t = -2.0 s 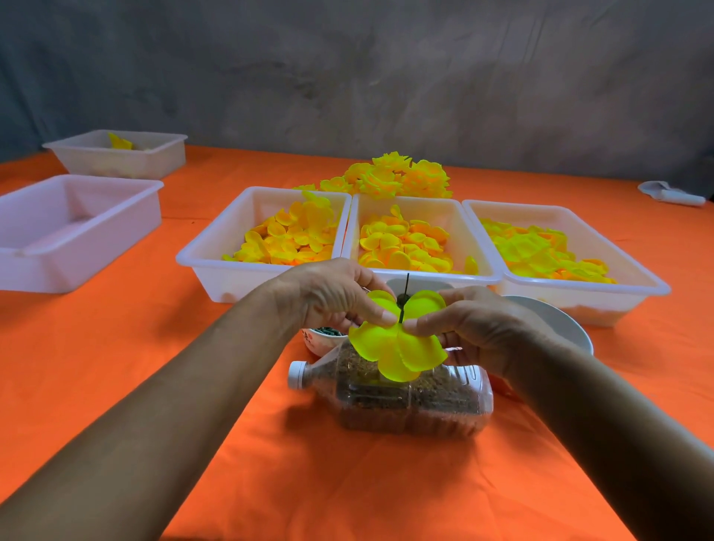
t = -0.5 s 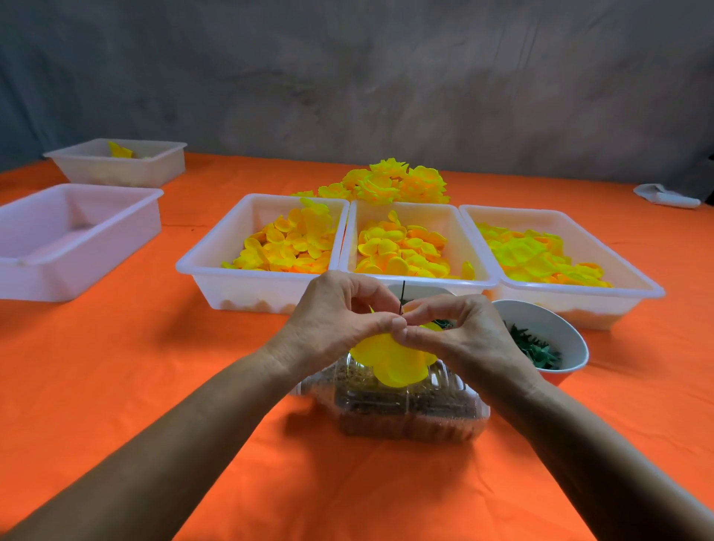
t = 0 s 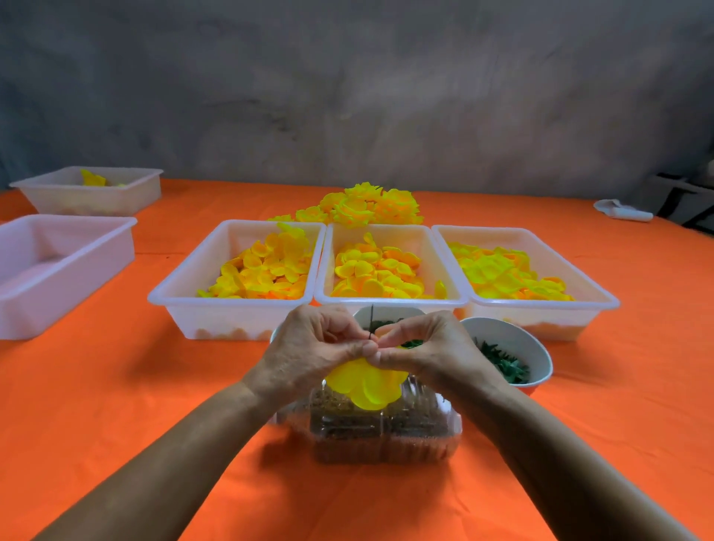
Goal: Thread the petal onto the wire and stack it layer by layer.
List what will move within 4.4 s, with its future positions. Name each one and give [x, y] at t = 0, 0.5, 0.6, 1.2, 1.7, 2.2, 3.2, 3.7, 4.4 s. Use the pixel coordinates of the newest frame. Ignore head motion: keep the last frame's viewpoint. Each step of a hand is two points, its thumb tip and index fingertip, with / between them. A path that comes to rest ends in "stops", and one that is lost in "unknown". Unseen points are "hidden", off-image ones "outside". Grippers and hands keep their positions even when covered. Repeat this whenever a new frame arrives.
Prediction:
rounded yellow petal layer: [367, 377] [377, 370] [380, 370] [377, 367] [378, 365] [376, 370] [370, 378] stops
four-lobed yellow petal layer: hidden hidden hidden hidden [499, 250] [504, 230] [385, 256] [374, 264] [375, 268]
left hand: [379, 350]/[377, 349] [381, 359]/[370, 359] [383, 360]/[372, 358] [381, 356]/[373, 354] [383, 357]/[370, 354] [381, 358]/[369, 356] [384, 252]/[380, 256] [369, 264]/[371, 256] [367, 262]/[367, 263]
right hand: [364, 356]/[371, 349] [500, 276]/[500, 268] [499, 280]/[503, 270] [506, 299]/[510, 302] [504, 256]/[514, 258] [500, 227]/[512, 226] [392, 264]/[376, 253] [386, 267]/[367, 260] [389, 275]/[374, 268]

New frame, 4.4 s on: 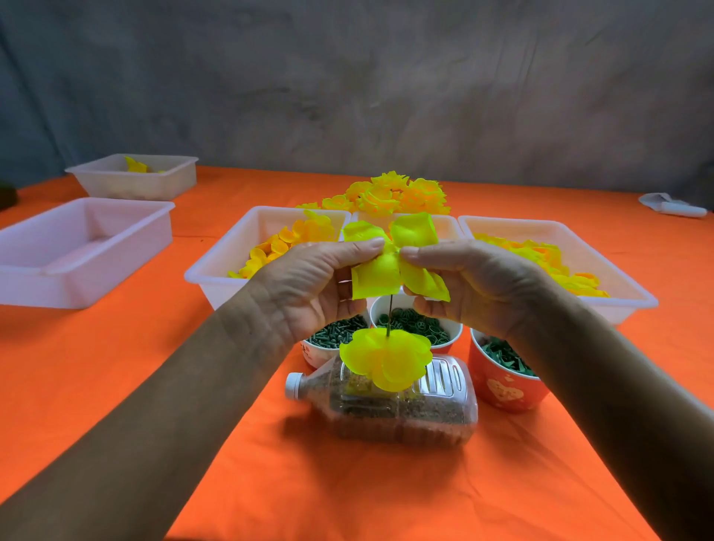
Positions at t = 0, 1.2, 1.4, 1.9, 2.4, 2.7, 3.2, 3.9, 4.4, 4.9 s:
four-lobed yellow petal layer: [395, 253] [389, 285] [389, 286] [390, 293] [394, 291] [393, 293] [393, 295] [391, 301] [391, 308] [390, 323]
left hand: [387, 246]/[387, 248] [386, 289]/[384, 284] [389, 289]/[384, 284] [393, 298]/[387, 289] [392, 295]/[385, 287] [392, 296]/[388, 288] [392, 297]/[388, 289] [391, 305]/[393, 293] [383, 298]/[379, 285] [377, 315]/[373, 299]
right hand: [407, 260]/[394, 253] [384, 288]/[383, 283] [384, 286]/[386, 283] [394, 298]/[388, 290] [390, 295]/[391, 283] [385, 295]/[390, 291] [397, 298]/[387, 291] [391, 309]/[379, 294] [388, 314]/[381, 292] [387, 322]/[396, 313]

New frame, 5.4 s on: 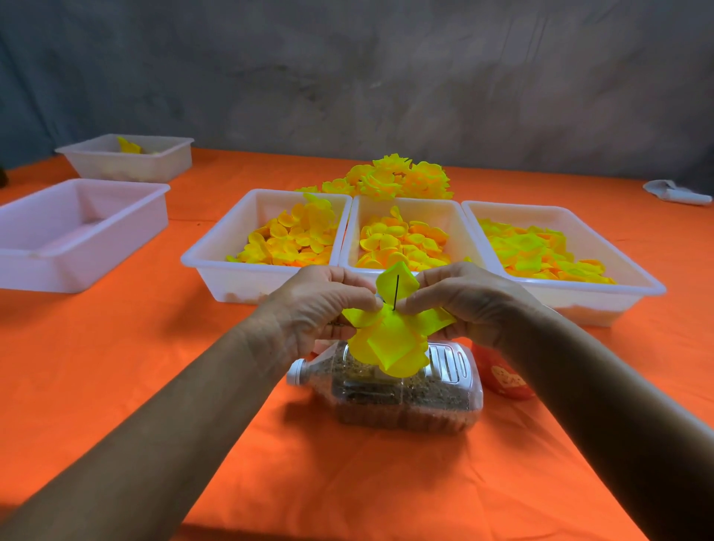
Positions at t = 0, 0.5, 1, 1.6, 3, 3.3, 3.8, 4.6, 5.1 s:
rounded yellow petal layer: [389, 360] [389, 360] [389, 360] [389, 360] [407, 345] [403, 357] [404, 362] [399, 361] [393, 359]
four-lobed yellow petal layer: [395, 312] [394, 321] [392, 326] stops
four-lobed yellow petal layer: hidden hidden hidden hidden [529, 240] [536, 224] [569, 212] [462, 235] [425, 269]
left hand: [383, 304]/[377, 292] [386, 315]/[380, 294] [386, 325]/[374, 306] [393, 320]/[397, 310] [406, 319]/[391, 319] [402, 323]/[382, 325] [408, 326]/[386, 326] [398, 323]/[391, 313] [387, 272]/[383, 291]
right hand: [394, 313]/[391, 300] [394, 320]/[391, 308] [390, 326]/[405, 315] [391, 324]/[403, 315] [537, 254]/[537, 263] [534, 227]/[545, 239] [559, 216]/[572, 211] [461, 240]/[447, 223] [423, 277]/[401, 262]

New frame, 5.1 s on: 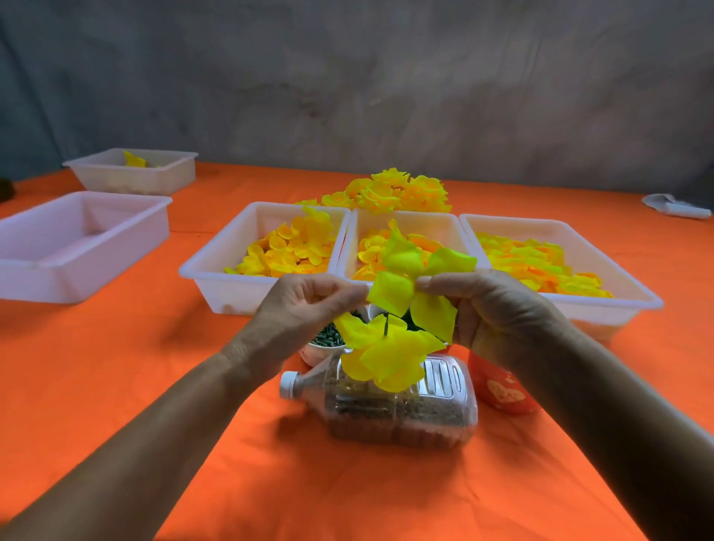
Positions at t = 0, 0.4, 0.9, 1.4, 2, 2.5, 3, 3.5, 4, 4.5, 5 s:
four-lobed yellow petal layer: [417, 282] [403, 263] [395, 276] [390, 286] [389, 287] [390, 290] [391, 292] [389, 293] [391, 294] [388, 302] [387, 311]
left hand: [378, 286]/[375, 304] [403, 249]/[388, 266] [399, 263]/[388, 263] [392, 290]/[383, 281] [386, 289]/[382, 291] [387, 291]/[384, 288] [384, 287]/[382, 287] [392, 303]/[383, 288] [391, 296]/[389, 293] [388, 303]/[387, 299] [385, 311]/[379, 307]
right hand: [414, 290]/[394, 275] [395, 271]/[385, 255] [391, 278]/[387, 270] [389, 288]/[386, 280] [382, 291]/[381, 289] [383, 295]/[378, 293] [388, 289]/[386, 285] [385, 301]/[373, 291] [385, 295]/[383, 291] [387, 303]/[387, 277] [391, 314]/[388, 284]

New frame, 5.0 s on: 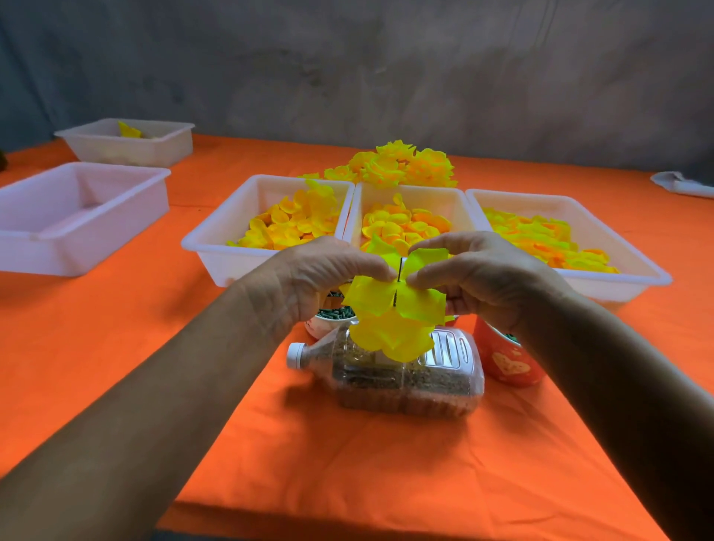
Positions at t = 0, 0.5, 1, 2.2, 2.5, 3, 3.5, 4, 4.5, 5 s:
four-lobed yellow petal layer: [397, 282] [397, 296] [397, 297] [393, 310] [393, 313] [393, 315] [393, 319] [393, 323] stops
left hand: [395, 282]/[388, 278] [403, 292]/[383, 286] [402, 294]/[389, 288] [399, 312]/[375, 305] [393, 306]/[363, 308] [393, 302]/[393, 301] [414, 307]/[400, 305] [402, 309]/[398, 313] stops
right hand: [401, 285]/[398, 254] [397, 299]/[397, 273] [393, 299]/[406, 283] [391, 310]/[400, 283] [391, 312]/[399, 288] [389, 309]/[405, 276] [395, 306]/[404, 283] [401, 306]/[406, 290] [516, 239]/[515, 237] [530, 247]/[533, 249]

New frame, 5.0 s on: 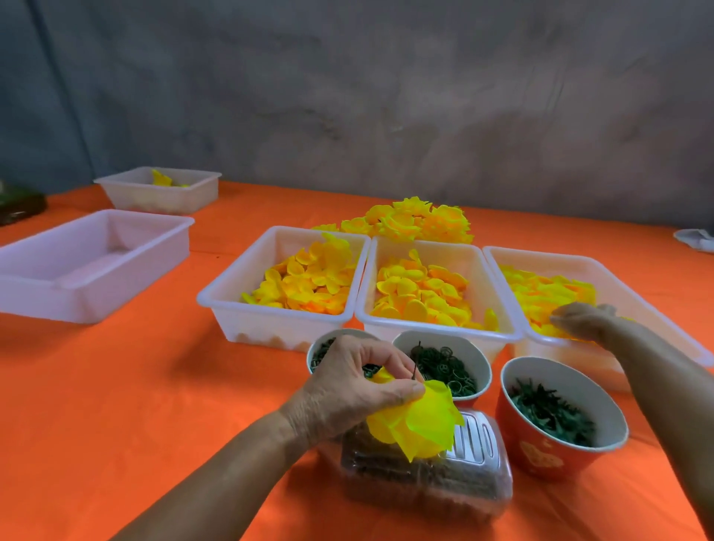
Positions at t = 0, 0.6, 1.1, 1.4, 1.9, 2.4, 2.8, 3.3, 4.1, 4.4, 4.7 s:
four-lobed yellow petal layer: hidden [543, 291] [547, 276] [506, 288] [430, 297] [428, 311] [416, 329] [415, 328] [418, 342] stops
left hand: [422, 388]/[415, 394] [424, 387]/[414, 391] [431, 390]/[413, 392] [412, 364]/[414, 341] [433, 292]/[431, 283] [439, 321]/[424, 315] [417, 333]/[414, 329] [415, 334]/[415, 334] [417, 343]/[413, 338] [418, 346]/[416, 335] [417, 351]/[417, 338]
right hand: [553, 312]/[556, 314] [538, 301]/[543, 298] [541, 271]/[547, 270] [508, 286]/[498, 279] [434, 308]/[409, 294] [420, 314]/[422, 313] [410, 331]/[413, 327] [409, 334]/[408, 327] [414, 344]/[416, 337] [416, 350]/[409, 339] [425, 353]/[407, 341]

